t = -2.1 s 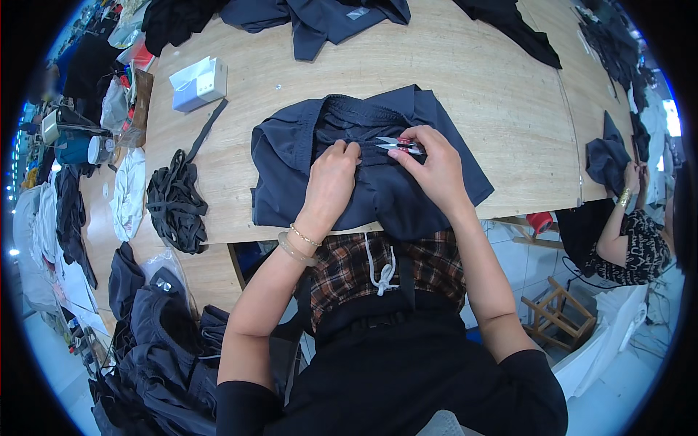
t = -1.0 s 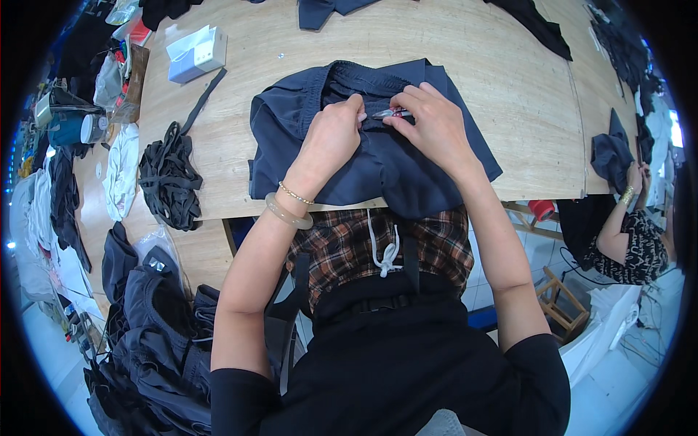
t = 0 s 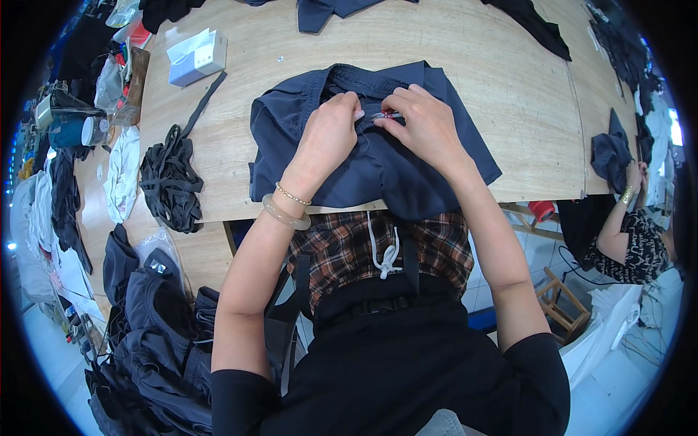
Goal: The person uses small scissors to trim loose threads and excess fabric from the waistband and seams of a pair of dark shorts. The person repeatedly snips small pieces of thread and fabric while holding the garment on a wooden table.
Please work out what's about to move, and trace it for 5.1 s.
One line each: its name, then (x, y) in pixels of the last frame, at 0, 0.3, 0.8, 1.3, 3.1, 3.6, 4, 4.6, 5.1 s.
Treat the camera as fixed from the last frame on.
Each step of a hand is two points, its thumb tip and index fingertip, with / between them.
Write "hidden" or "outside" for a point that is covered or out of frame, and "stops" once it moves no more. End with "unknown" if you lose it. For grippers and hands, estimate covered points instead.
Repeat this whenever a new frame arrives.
small red-handled thread snips: (389, 114) (390, 115) (408, 96) (410, 91) (381, 119) (395, 100) (398, 102) (400, 107) (413, 100)
left hand: (356, 110)/(352, 111) (357, 111)/(352, 110) (353, 117)/(353, 110) (365, 144)/(362, 130) (363, 138)/(349, 118) (361, 121)/(356, 116) (354, 125)/(353, 119) (314, 118)/(325, 121) (352, 112)/(349, 109)
right hand: (382, 122)/(390, 111) (384, 122)/(395, 111) (399, 100)/(405, 95) (406, 94)/(406, 96) (378, 126)/(384, 111) (386, 108)/(391, 98) (389, 109)/(397, 97) (393, 111)/(403, 104) (407, 103)/(410, 100)

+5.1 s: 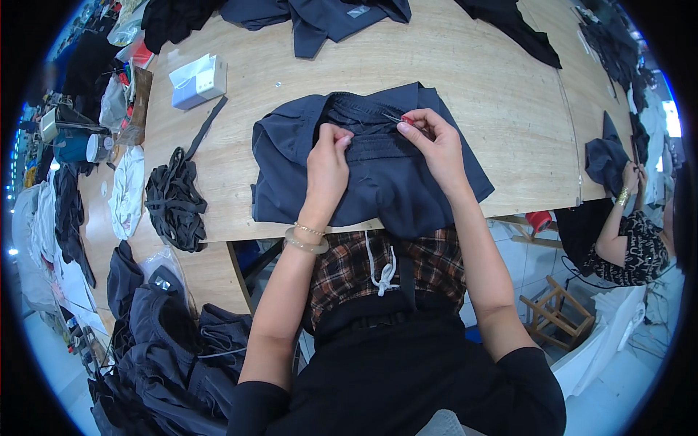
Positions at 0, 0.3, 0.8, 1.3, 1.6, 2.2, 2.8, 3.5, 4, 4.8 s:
small red-handled thread snips: (406, 122) (405, 122) (387, 143) (384, 142) (383, 141) (402, 118) (401, 119) (387, 154) (385, 152) (385, 146)
right hand: (400, 126)/(403, 122) (396, 130)/(402, 123) (382, 149)/(392, 141) (378, 148)/(387, 139) (375, 147)/(385, 137) (392, 123)/(404, 116) (391, 124)/(405, 117) (386, 159)/(392, 146) (384, 157)/(390, 145) (382, 152)/(390, 139)

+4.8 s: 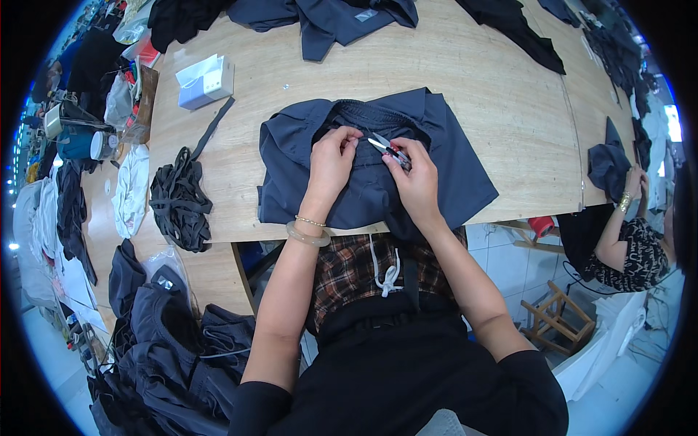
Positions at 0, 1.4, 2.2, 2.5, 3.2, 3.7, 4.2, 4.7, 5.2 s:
small red-handled thread snips: (390, 150) (400, 153) (401, 149) (410, 145) (411, 139) (408, 141) (402, 146) (389, 150) (393, 148)
left hand: (354, 142)/(357, 135) (364, 151)/(357, 140) (359, 150)/(352, 143) (387, 213)/(382, 217) (415, 231)/(420, 224) (369, 157)/(368, 146) (362, 141)/(356, 141) (362, 141)/(356, 141) (355, 136)/(353, 139)
right hand: (388, 156)/(395, 144) (394, 158)/(408, 152) (393, 155)/(409, 150) (399, 151)/(413, 147) (403, 145)/(412, 143) (401, 147)/(409, 144) (396, 152)/(407, 145) (385, 155)/(392, 146) (389, 155)/(397, 145)

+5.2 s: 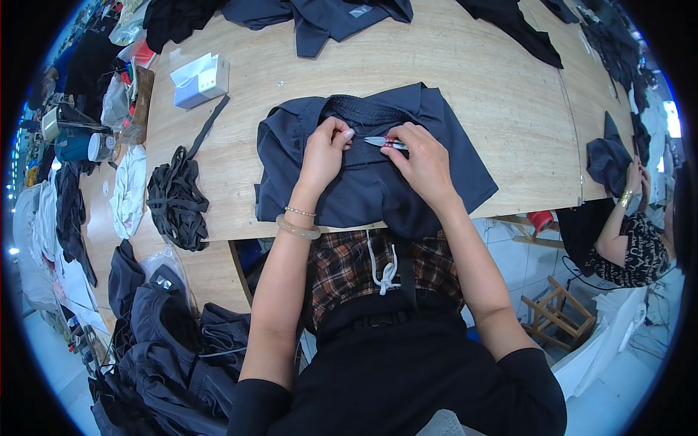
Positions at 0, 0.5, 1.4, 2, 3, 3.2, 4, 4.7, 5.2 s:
small red-handled thread snips: (388, 143) (385, 144) (383, 152) (391, 142) (387, 156) (386, 156) (404, 138) (459, 129) (452, 122)
left hand: (350, 132)/(348, 135) (353, 149)/(351, 139) (357, 142)/(349, 142) (356, 153)/(355, 147) (350, 143)/(349, 144) (352, 144)/(349, 145) (374, 164)/(369, 154) (425, 279)/(435, 262) (425, 240)/(427, 200)
right hand: (384, 150)/(392, 140) (380, 151)/(386, 139) (380, 158)/(388, 150) (386, 150)/(395, 140) (386, 163)/(395, 153) (383, 163)/(392, 152) (399, 145)/(408, 135) (437, 121)/(448, 132) (433, 114)/(435, 136)

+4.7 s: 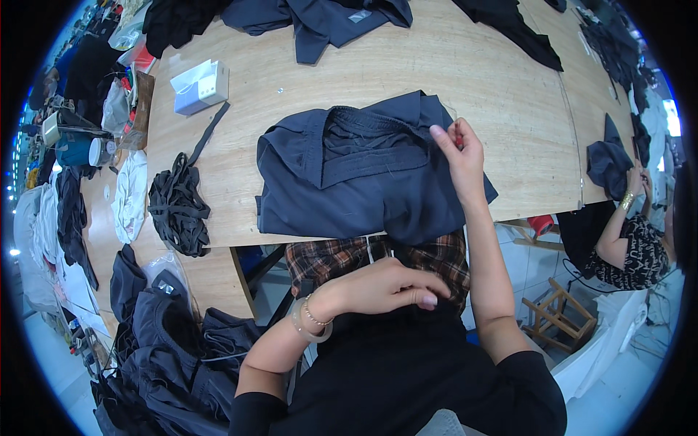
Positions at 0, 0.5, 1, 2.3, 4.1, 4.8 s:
small red-handled thread snips: (457, 135) (450, 128) (446, 127) (417, 185) (423, 148) (404, 159)
left hand: (424, 286)/(434, 269) (424, 247)/(426, 207) (435, 264)/(442, 231) (339, 168)/(353, 163) (337, 169)/(358, 160) (340, 165)/(360, 157)
right hand: (436, 127)/(446, 138) (432, 120)/(433, 142) (429, 119)/(430, 142) (383, 186)/(382, 181) (408, 156)/(415, 147) (390, 168)/(405, 151)

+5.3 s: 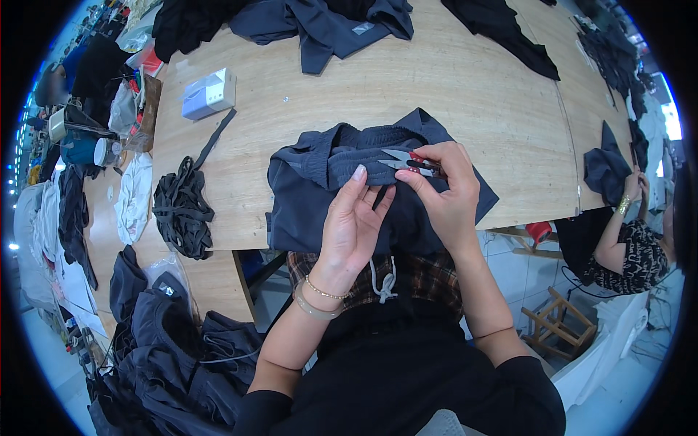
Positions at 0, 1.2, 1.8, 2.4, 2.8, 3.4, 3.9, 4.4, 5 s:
small red-handled thread snips: (413, 162) (414, 156) (407, 161) (417, 161) (408, 160) (461, 137) (435, 137) (395, 171) (379, 169)
left hand: (358, 168)/(371, 164) (353, 169)/(368, 162) (354, 171)/(368, 162) (352, 169)/(367, 165) (356, 173)/(372, 165) (344, 166)/(370, 160) (339, 168)/(355, 161) (347, 170)/(352, 166) (346, 174)/(361, 168)
right hand: (400, 172)/(418, 156) (398, 168)/(418, 151) (394, 166)/(413, 153) (403, 171)/(420, 153) (396, 170)/(411, 152) (417, 125)/(413, 134) (415, 134)/(423, 139) (392, 176)/(397, 174) (376, 161)/(372, 145)

